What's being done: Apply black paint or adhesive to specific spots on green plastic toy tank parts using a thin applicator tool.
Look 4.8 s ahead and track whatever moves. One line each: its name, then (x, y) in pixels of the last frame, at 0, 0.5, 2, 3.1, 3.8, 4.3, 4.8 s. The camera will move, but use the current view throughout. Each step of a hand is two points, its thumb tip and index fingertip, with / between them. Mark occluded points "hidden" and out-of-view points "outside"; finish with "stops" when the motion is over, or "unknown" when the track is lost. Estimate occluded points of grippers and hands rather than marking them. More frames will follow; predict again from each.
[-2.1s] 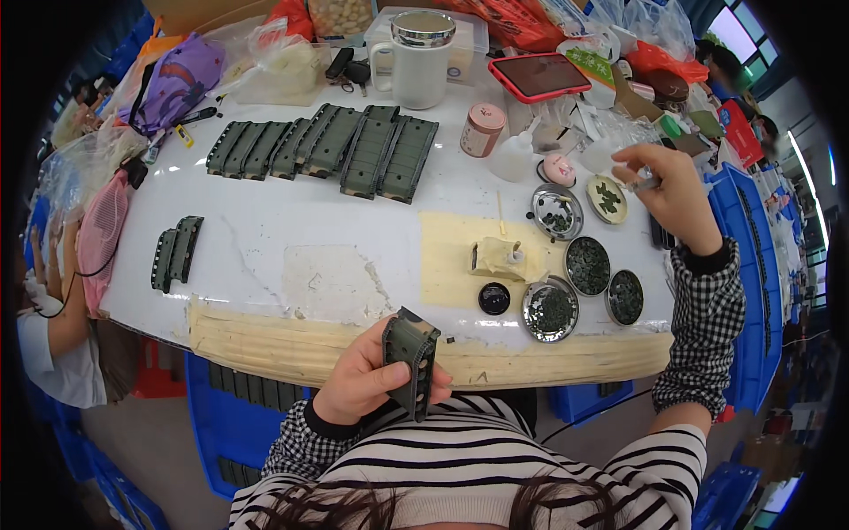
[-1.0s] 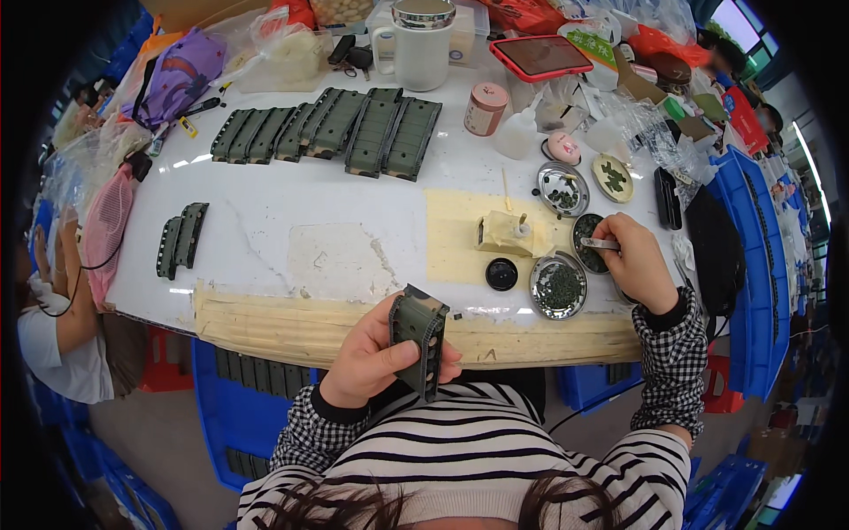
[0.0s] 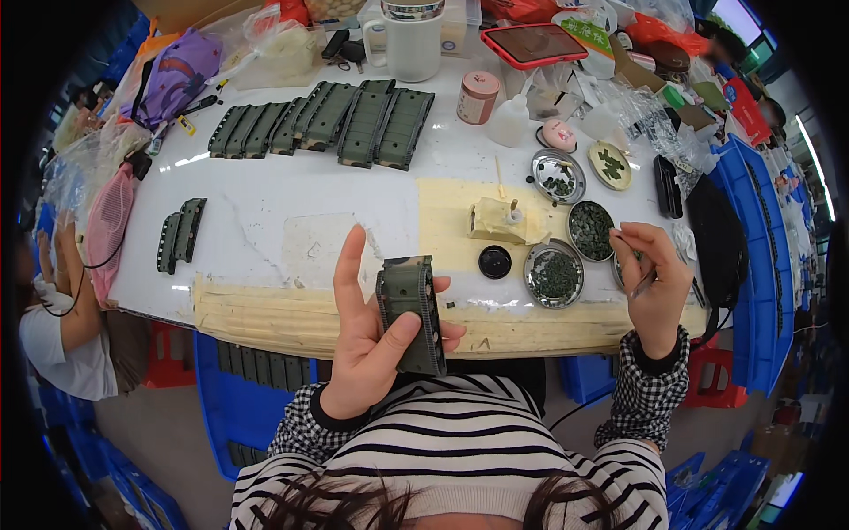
green camouflage toy tank hull: (410, 315) (433, 308) (449, 314) (452, 323) (436, 320) (431, 317) (430, 315)
metal tweezers: (643, 281) (508, 373) (521, 349) (537, 360) (646, 275) (639, 265) (652, 271)
left hand: (413, 316)/(404, 251) (433, 315)/(450, 315) (447, 328)/(389, 246) (456, 333)/(397, 240) (442, 322)/(431, 259) (438, 316)/(425, 254) unknown
right hand: (618, 244)/(623, 230) (461, 325)/(459, 302) (490, 287)/(492, 271) (494, 303)/(494, 283) (637, 265)/(640, 256) (635, 268)/(636, 255) (642, 270)/(641, 256)

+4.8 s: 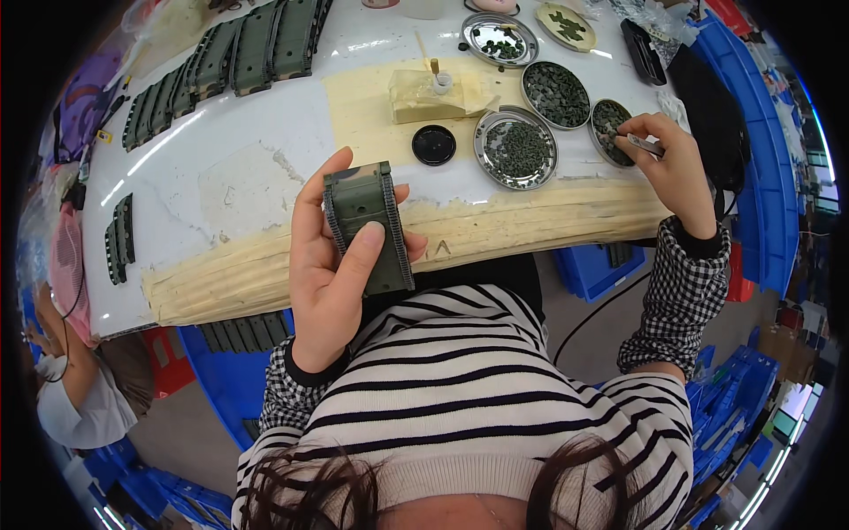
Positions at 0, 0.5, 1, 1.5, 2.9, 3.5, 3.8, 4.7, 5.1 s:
green camouflage toy tank hull: (365, 229) (363, 227) (363, 226) (376, 233) (262, 322) (278, 312) (320, 286) (397, 260) (397, 257)
metal tweezers: (645, 144) (644, 141) (657, 160) (451, 301) (333, 303) (368, 291) (436, 280) (508, 316) (479, 342)
right hand: (633, 144)/(629, 128) (633, 134)/(631, 122) (642, 129)/(640, 113) (400, 234)/(392, 216) (281, 290)/(275, 287) (306, 274)/(298, 275) (363, 240)/(342, 242) (436, 256)/(419, 244) (457, 260)/(430, 250)

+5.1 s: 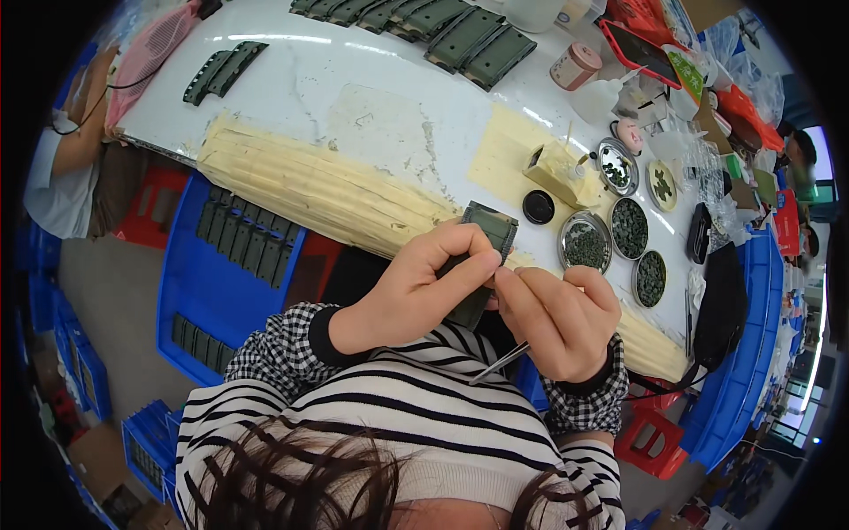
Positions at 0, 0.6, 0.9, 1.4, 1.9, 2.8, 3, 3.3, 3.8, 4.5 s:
green camouflage toy tank hull: (478, 262) (489, 265) (492, 265) (494, 260) (500, 257) (494, 263) (491, 261) (478, 207) (477, 223) (483, 230)
metal tweezers: (504, 359) (520, 329) (512, 341) (530, 334) (541, 321) (525, 326) (522, 322) (632, 266) (584, 207) (648, 246)
thin wooden applicator stick: (582, 159) (582, 159) (582, 159) (582, 159) (582, 159) (582, 159) (582, 159) (582, 159) (596, 170) (575, 173)
left hand: (485, 260)/(488, 269) (483, 282)/(497, 193) (483, 284)/(500, 197) (489, 276)/(498, 183) (486, 278)/(504, 186) (482, 279)/(498, 190) (486, 278)/(500, 188) (484, 176)/(504, 152) (481, 171)/(522, 185) (487, 176)/(533, 201)
right hand: (519, 292)/(517, 270) (519, 256)/(527, 234) (524, 277)/(523, 236) (515, 256)/(524, 231) (521, 251)/(530, 221) (510, 249)/(519, 232) (507, 246)/(519, 225) (613, 203)/(624, 188) (579, 171)/(587, 168) (598, 180)/(591, 175)

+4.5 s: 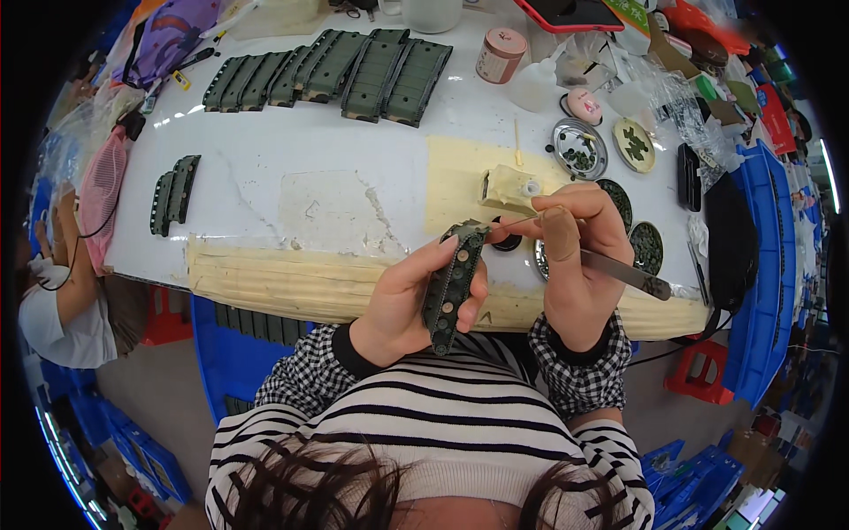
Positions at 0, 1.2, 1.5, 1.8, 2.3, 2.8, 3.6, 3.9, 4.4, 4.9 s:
green camouflage toy tank hull: (452, 284) (444, 257) (451, 261) (449, 262) (461, 251) (439, 251) (210, 198) stops
green camouflage toy tank hull: (417, 81) (417, 81) (417, 81) (417, 81) (417, 81) (417, 81) (417, 81) (417, 81) (433, 72) (390, 90)
metal tweezers: (616, 269) (608, 280) (608, 287) (603, 287) (567, 226) (580, 253) (585, 275) (597, 286) (614, 302) (616, 291)
thin wooden applicator stick: (517, 220) (559, 194) (518, 230) (512, 231) (543, 182) (534, 176) stops
left hand: (440, 230)/(495, 235) (470, 273)/(450, 195) (473, 284)/(457, 202) (475, 282)/(454, 202) (432, 257)/(464, 220) (399, 236)/(457, 218) (188, 182)/(192, 186) (198, 172)/(192, 177) (445, 77)/(416, 53) (440, 96)/(409, 35)
right hand: (546, 213)/(540, 206) (580, 199)/(586, 199) (552, 229)/(539, 219) (544, 224)/(535, 217) (563, 189)/(562, 172) (555, 197)/(567, 166) (563, 208)/(561, 201) unknown

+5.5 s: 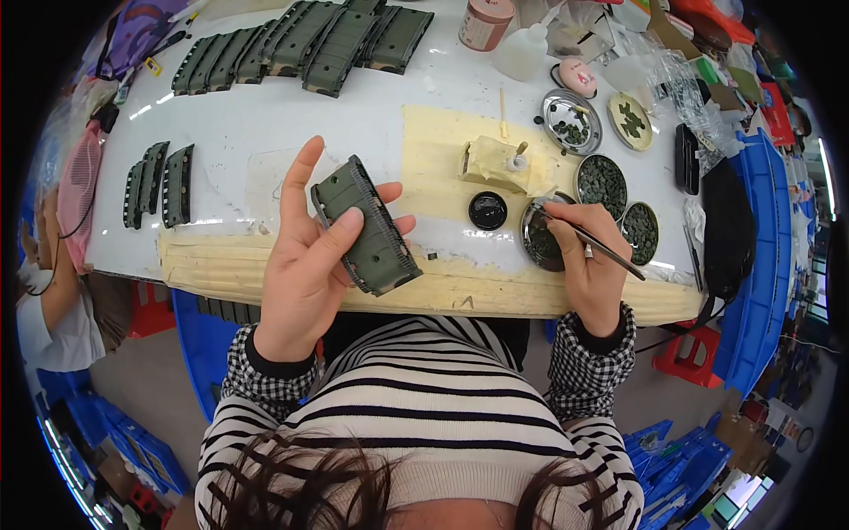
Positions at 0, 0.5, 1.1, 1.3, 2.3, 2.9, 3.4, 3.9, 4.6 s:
green camouflage toy tank hull: (365, 225) (432, 233) (430, 235) (427, 234) (406, 225) (381, 229) (394, 222) stops
metal tweezers: (594, 242) (534, 309) (549, 281) (542, 269) (593, 251) (557, 247) (557, 283) (540, 276) (539, 270)
left hand: (351, 208)/(335, 148) (444, 241)/(455, 237) (428, 222)/(452, 228) (426, 226)/(451, 225) (403, 227)/(387, 155) (382, 224)/(383, 182) (387, 215)/(402, 180) unknown
right hand: (551, 224)/(555, 210) (491, 289)/(494, 247) (491, 275)/(478, 243) (496, 259)/(477, 229) (571, 224)/(545, 213) (515, 224)/(509, 215) (524, 267)/(497, 244) (503, 264)/(478, 246) (503, 259)/(478, 241)

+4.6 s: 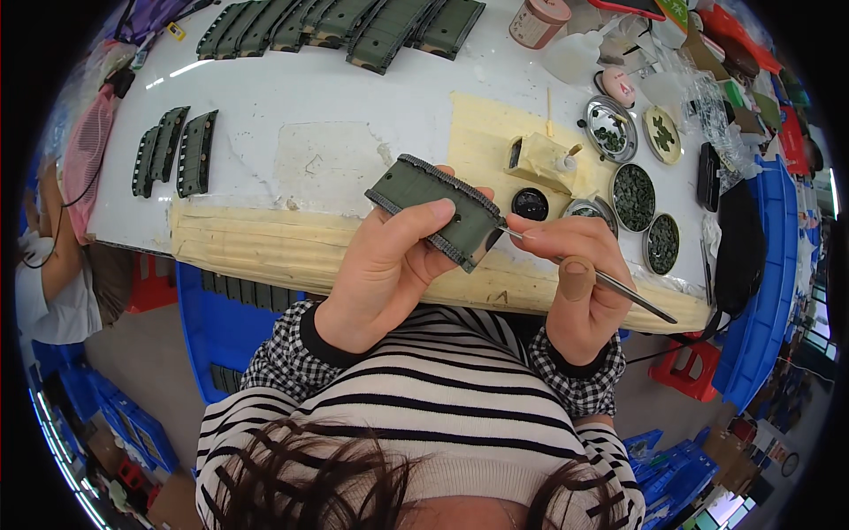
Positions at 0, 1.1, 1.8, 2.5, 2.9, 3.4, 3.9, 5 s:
green camouflage toy tank hull: (435, 212) (440, 210) (436, 209) (448, 215) (448, 220) (450, 220) (435, 204) (502, 267)
metal tweezers: (589, 272) (582, 295) (585, 298) (584, 313) (582, 320) (578, 326) (638, 267) (597, 291)
left hand: (438, 202)/(453, 171) (439, 205)/(455, 168) (441, 210)/(453, 165) (446, 211)/(462, 171) (444, 218)/(466, 176) (443, 218)/(472, 175) (445, 206)/(461, 165) (493, 213)/(501, 257)
right hand: (557, 257)/(530, 237) (531, 277)/(527, 249) (529, 280)/(526, 249) (527, 306)/(529, 266) (526, 310)/(526, 273) (519, 316)/(522, 279) (606, 242)/(601, 232) (534, 284)/(532, 253)

